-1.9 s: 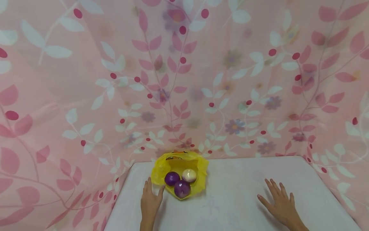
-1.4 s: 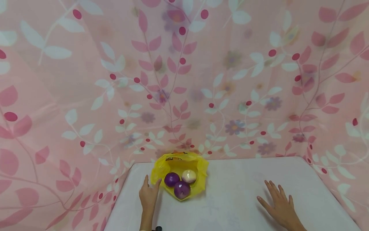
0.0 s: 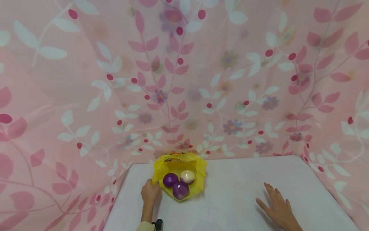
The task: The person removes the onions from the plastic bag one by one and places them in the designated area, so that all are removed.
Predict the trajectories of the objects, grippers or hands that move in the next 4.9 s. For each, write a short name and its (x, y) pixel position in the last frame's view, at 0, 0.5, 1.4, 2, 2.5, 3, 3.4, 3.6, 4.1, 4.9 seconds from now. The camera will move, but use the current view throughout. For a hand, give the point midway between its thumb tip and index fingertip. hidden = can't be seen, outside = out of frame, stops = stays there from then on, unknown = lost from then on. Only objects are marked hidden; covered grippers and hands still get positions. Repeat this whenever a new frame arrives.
right hand: (260, 193) (260, 193) (251, 189) (239, 190) (232, 192) (226, 192) (221, 193) (219, 193) (214, 194) (206, 194)

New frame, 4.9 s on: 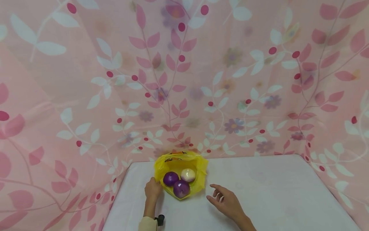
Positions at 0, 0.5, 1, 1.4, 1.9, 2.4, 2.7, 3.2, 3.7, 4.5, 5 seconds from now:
right hand: (207, 194) (204, 194) (199, 193) (196, 192) (192, 191) (190, 190) (188, 190) (184, 190) (182, 191) stops

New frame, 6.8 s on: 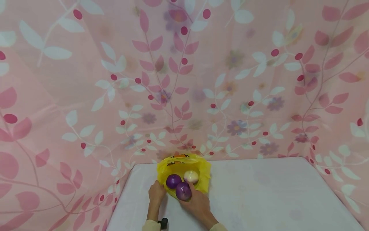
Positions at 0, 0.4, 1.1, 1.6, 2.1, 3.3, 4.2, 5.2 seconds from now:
large purple onion: (183, 191) (185, 193) (186, 193) (186, 191) (188, 191) (200, 189) (212, 187) (224, 184)
right hand: (182, 193) (183, 194) (184, 195) (184, 195) (186, 194) (199, 192) (211, 190) (223, 187)

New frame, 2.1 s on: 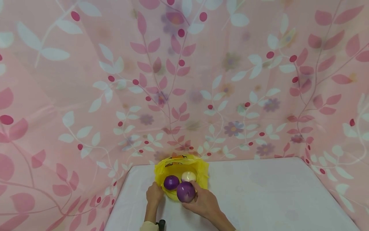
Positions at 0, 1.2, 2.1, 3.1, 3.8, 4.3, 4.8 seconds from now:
large purple onion: (186, 192) (197, 189) (210, 187) (221, 184) (229, 184) (234, 183) (236, 180)
right hand: (184, 195) (196, 193) (208, 191) (220, 187) (228, 187) (234, 187) (236, 183)

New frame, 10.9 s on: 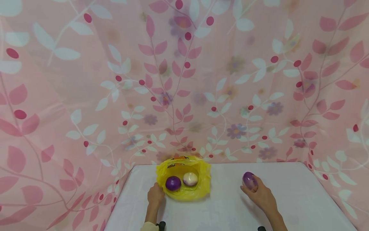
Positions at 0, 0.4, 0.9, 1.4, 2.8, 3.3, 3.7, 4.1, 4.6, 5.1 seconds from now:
right hand: (247, 183) (245, 182) (242, 184) (239, 184) (233, 187) (229, 188) (226, 189) (222, 190) (220, 191) (217, 192)

